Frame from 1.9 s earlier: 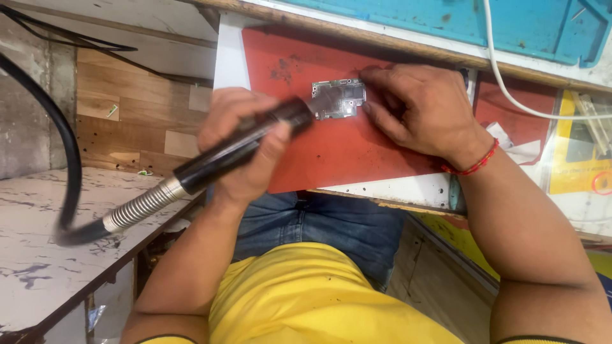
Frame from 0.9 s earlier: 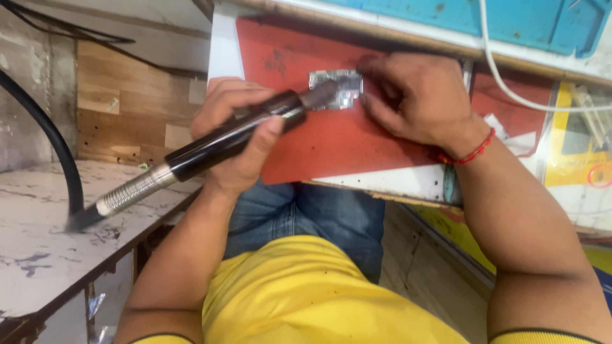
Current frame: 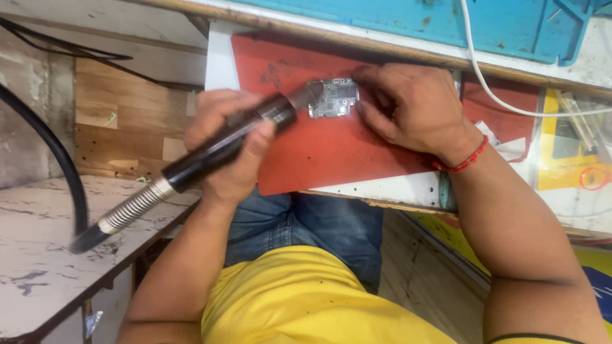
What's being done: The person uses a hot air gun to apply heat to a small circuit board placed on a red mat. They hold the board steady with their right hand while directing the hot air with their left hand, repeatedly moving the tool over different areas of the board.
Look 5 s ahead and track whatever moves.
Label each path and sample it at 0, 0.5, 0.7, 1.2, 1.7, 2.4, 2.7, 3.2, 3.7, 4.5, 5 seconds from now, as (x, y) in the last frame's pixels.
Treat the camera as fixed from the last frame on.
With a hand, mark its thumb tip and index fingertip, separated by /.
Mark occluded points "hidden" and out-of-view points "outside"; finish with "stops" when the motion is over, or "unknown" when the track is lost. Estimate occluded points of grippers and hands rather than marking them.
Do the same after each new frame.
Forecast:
black hot air gun: (222, 147) (225, 145) (222, 147) (232, 151) (240, 162) (242, 160) (233, 152) (245, 162) (241, 160) (238, 153) (244, 161)
left hand: (277, 129)/(262, 107) (285, 131)/(270, 113) (279, 128)/(264, 108) (284, 133)/(269, 111) (290, 144)/(277, 121) (292, 139)/(276, 117) (289, 134)/(272, 110) (298, 144)/(281, 120) (294, 143)/(279, 119) (292, 136)/(276, 114) (298, 144)/(282, 122)

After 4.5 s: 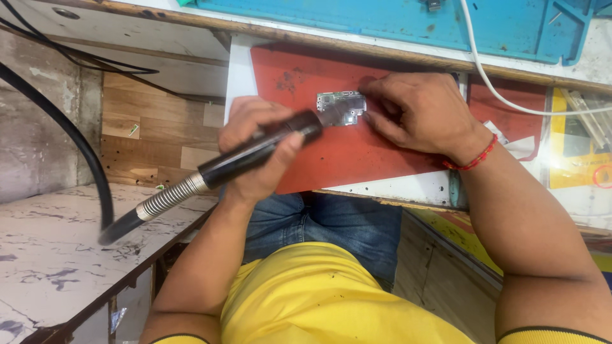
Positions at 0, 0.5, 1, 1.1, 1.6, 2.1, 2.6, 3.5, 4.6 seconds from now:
black hot air gun: (251, 153) (256, 160) (252, 157) (252, 157) (258, 158) (264, 157) (250, 161) (254, 162) (247, 161)
left hand: (300, 136)/(286, 116) (306, 144)/(292, 124) (304, 144)/(292, 126) (301, 140)/(290, 121) (307, 142)/(291, 120) (316, 146)/(300, 120) (301, 141)/(288, 125) (302, 144)/(286, 123) (299, 144)/(288, 129)

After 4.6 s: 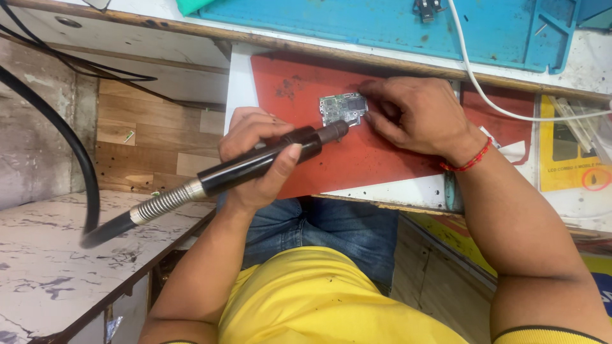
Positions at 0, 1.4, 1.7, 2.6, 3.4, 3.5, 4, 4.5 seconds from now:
left hand: (300, 147)/(289, 133) (300, 139)/(287, 120) (303, 143)/(289, 125) (300, 139)/(287, 120) (306, 147)/(292, 127) (300, 143)/(287, 123) stops

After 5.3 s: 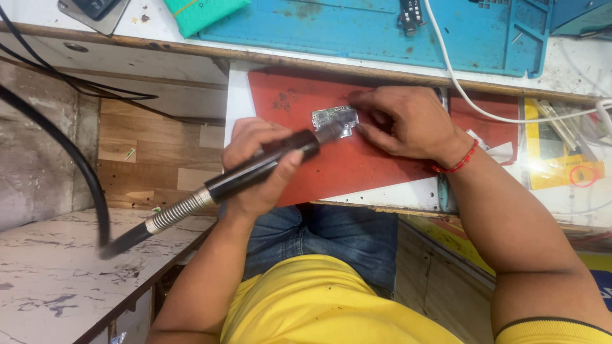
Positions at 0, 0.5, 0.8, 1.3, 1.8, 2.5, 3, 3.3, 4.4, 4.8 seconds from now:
black hot air gun: (253, 169) (256, 173) (260, 177) (256, 172) (259, 173) (248, 170) (250, 176) (241, 163) (250, 173) (240, 164)
right hand: (362, 132)/(354, 102) (368, 121)/(361, 102) (365, 121)/(356, 98) (362, 128)/(353, 102) (359, 120)/(352, 96) (360, 117)/(352, 96) (361, 122)/(351, 99) stops

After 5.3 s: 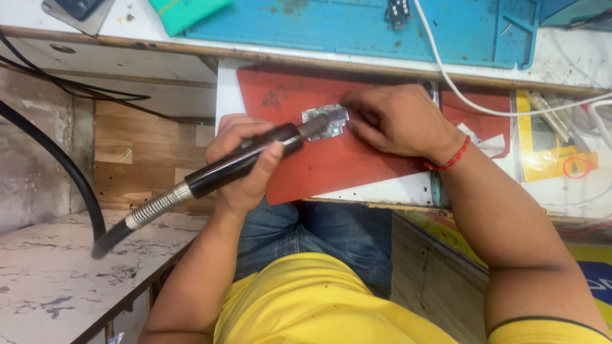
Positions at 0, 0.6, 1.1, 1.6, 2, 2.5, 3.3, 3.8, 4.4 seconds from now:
black hot air gun: (235, 163) (233, 166) (244, 171) (233, 169) (241, 165) (238, 176) (232, 167) (231, 165) (243, 175)
left hand: (281, 145)/(269, 130) (278, 150)/(266, 132) (286, 160)/(276, 141) (277, 150)/(268, 132) (282, 148)/(268, 128) (283, 155)/(275, 133) (279, 151)/(267, 130) (277, 149)/(267, 129) (286, 156)/(276, 135)

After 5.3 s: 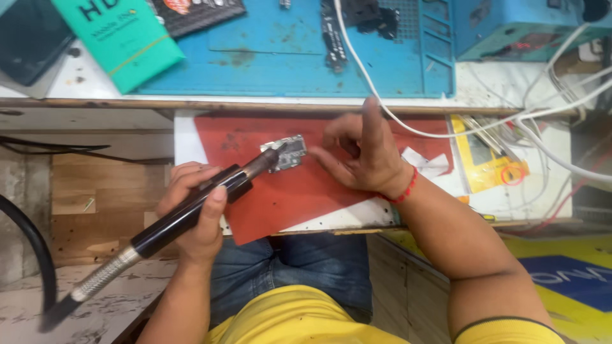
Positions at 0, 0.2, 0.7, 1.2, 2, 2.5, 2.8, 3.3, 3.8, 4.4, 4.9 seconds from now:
black hot air gun: (185, 216) (190, 215) (196, 215) (201, 210) (211, 212) (195, 200) (197, 205) (208, 210) (196, 211) (200, 205) (203, 209)
left hand: (224, 187)/(217, 170) (231, 191)/(222, 173) (240, 190)/(230, 174) (244, 191)/(233, 175) (255, 192)/(242, 174) (234, 180)/(224, 166) (235, 182)/(225, 167) (240, 183)/(227, 169) (232, 179)/(219, 166) (243, 182)/(227, 167) (245, 187)/(233, 171)
right hand: (312, 147)/(364, 91) (309, 143)/(377, 67) (308, 166)/(311, 149) (312, 155)/(302, 134) (324, 166)/(328, 154) (346, 257)/(341, 244) (351, 254)/(344, 240) (351, 164)/(341, 141) (305, 145)/(295, 122) stops

